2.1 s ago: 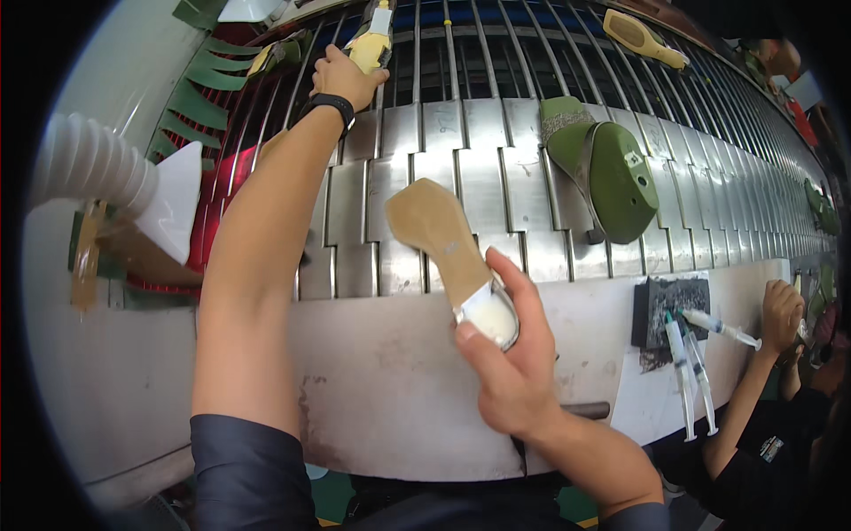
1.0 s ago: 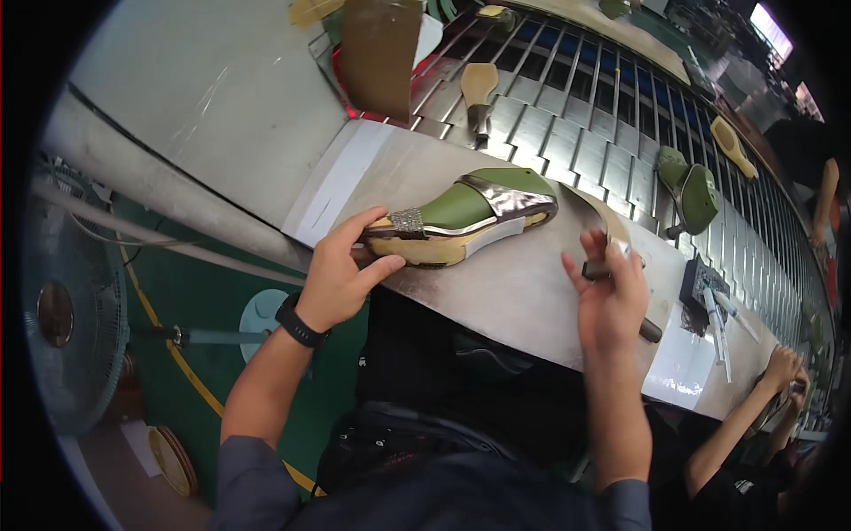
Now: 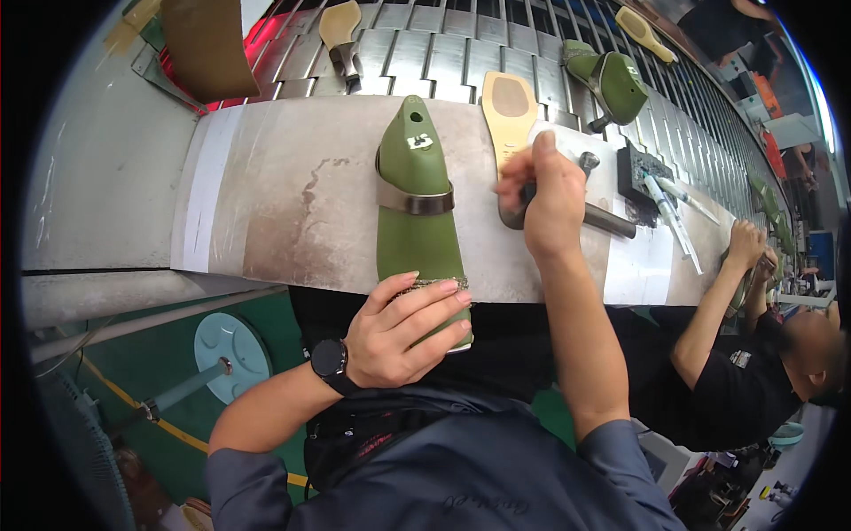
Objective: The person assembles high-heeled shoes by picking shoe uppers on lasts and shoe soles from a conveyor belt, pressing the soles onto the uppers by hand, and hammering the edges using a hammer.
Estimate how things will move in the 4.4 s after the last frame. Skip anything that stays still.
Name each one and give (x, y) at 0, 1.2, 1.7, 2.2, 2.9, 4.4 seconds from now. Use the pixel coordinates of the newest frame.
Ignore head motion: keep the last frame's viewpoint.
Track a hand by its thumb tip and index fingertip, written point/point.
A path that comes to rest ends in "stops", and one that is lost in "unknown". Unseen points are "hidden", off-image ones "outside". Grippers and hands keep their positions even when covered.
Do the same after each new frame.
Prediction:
silver shoe upper on green last: (418, 219) (412, 230) (483, 141) (440, 217) (399, 245) (440, 309)
tan sole with silver high heel: (512, 133) (518, 172) (519, 270) (519, 361) (480, 339) (548, 310)
left hand: (440, 330)/(465, 321) (419, 310)/(458, 291) (505, 158)/(517, 70) (466, 171)/(458, 34) (508, 433)/(554, 151) (556, 151)/(592, 116)
right hand: (543, 126)/(509, 169) (520, 243)/(527, 216) (492, 307)/(480, 294) (489, 385)/(467, 345) (474, 368)/(434, 339) (568, 308)/(513, 275)

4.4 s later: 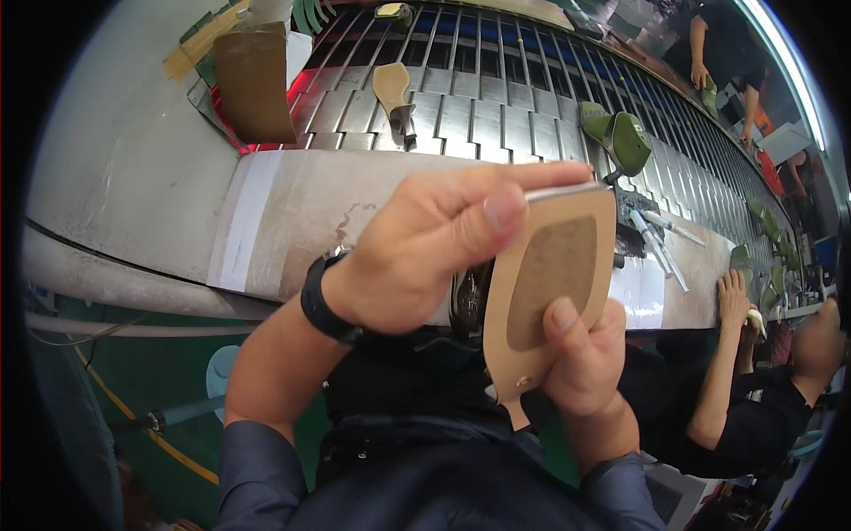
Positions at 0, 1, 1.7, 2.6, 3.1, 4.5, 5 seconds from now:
silver shoe upper on green last: (475, 285) (472, 250) (377, 261) (428, 227) (441, 217) (375, 307) (377, 291)
tan sole with silver high heel: (543, 292) (535, 261) (365, 333) (394, 284) (405, 273) (401, 317) (405, 303)
left hand: (529, 189)/(566, 169) (498, 190)/(525, 139) (334, 247)/(324, 232) (390, 293)/(386, 251) (398, 274)/(389, 238) (325, 193)/(416, 212) (392, 170)/(420, 189)
right hand: (558, 297)/(520, 280) (567, 258)/(526, 254) (389, 365)/(409, 370) (430, 285)/(434, 270) (441, 274)/(451, 257) (415, 274)/(402, 248) (414, 243)/(400, 222)

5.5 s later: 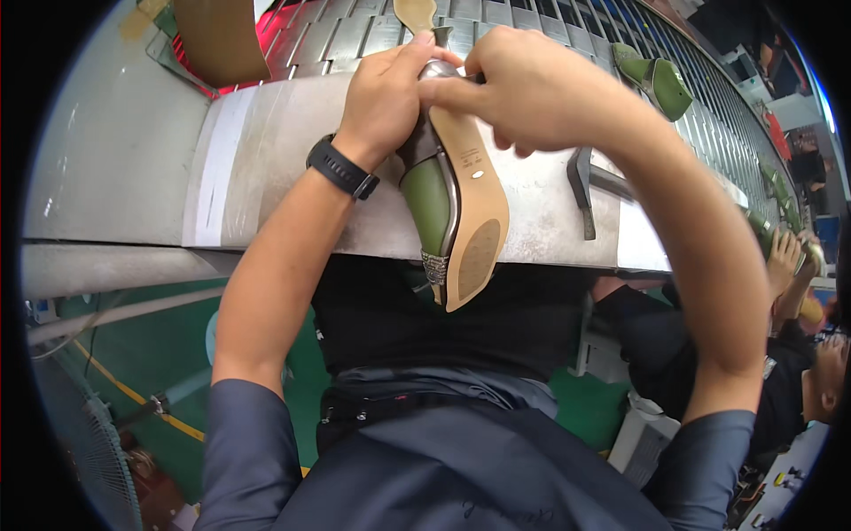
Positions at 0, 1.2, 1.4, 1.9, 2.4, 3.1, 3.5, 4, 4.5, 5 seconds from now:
silver shoe upper on green last: (428, 189) (463, 186) (462, 189) (465, 190) (465, 186) (467, 190) (466, 186) (450, 153) (456, 159) (462, 174)
tan sole with silver high heel: (472, 186) (510, 183) (509, 183) (511, 182) (513, 184) (514, 188) (513, 191) (467, 178) (465, 205) (464, 211)
left hand: (426, 31)/(459, 60) (474, 44)/(479, 68) (473, 46)/(478, 64) (478, 45)/(482, 71) (478, 48)/(474, 75) (486, 51)/(480, 73) (489, 51)/(479, 73) (428, 222)/(405, 149) (467, 235)/(448, 165) (447, 216)/(447, 153)
right hand: (433, 86)/(457, 104) (463, 108)/(476, 107) (465, 111)/(480, 109) (476, 124)/(516, 146) (481, 130)/(496, 131) (482, 143)/(491, 124) (483, 155)/(485, 143) (487, 173)/(490, 107) (485, 202)/(474, 134) (483, 207)/(470, 143)

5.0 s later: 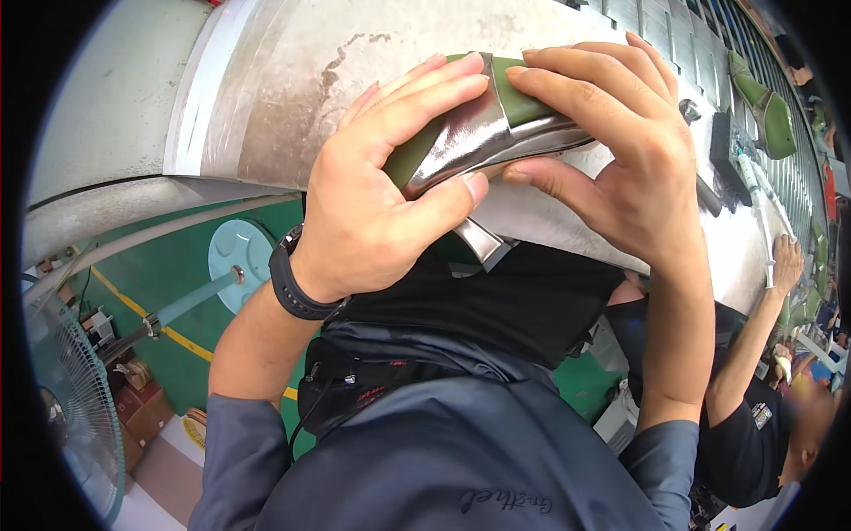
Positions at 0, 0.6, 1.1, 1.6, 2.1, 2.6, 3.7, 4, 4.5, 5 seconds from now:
silver shoe upper on green last: (499, 117) (496, 116) (498, 116) (501, 111) (507, 108) (515, 114) (523, 114) (522, 108) (574, 102) (572, 121)
tan sole with silver high heel: (492, 173) (492, 176) (491, 175) (496, 176) (498, 177) (497, 175) (512, 173) (505, 169) (584, 144) (607, 139)
dark metal hammer: (705, 190) (705, 190) (705, 190) (705, 190) (705, 190) (705, 190) (705, 190) (705, 190) (666, 170) (711, 234)
left hand: (466, 173)/(482, 83) (463, 173)/(478, 87) (453, 169)/(478, 92) (464, 165)/(479, 94) (477, 176)/(489, 102) (466, 181)/(490, 97) (464, 180)/(485, 95) (477, 172)/(492, 94) (568, 158)/(605, 51) (576, 159)/(623, 43)
right hand: (521, 172)/(520, 74) (523, 171)/(521, 82) (524, 172)/(520, 84) (517, 173)/(526, 81) (519, 176)/(531, 86) (530, 176)/(550, 83) (550, 164)/(593, 78) (537, 165)/(590, 75) (676, 177)/(673, 133) (670, 195)/(671, 163)

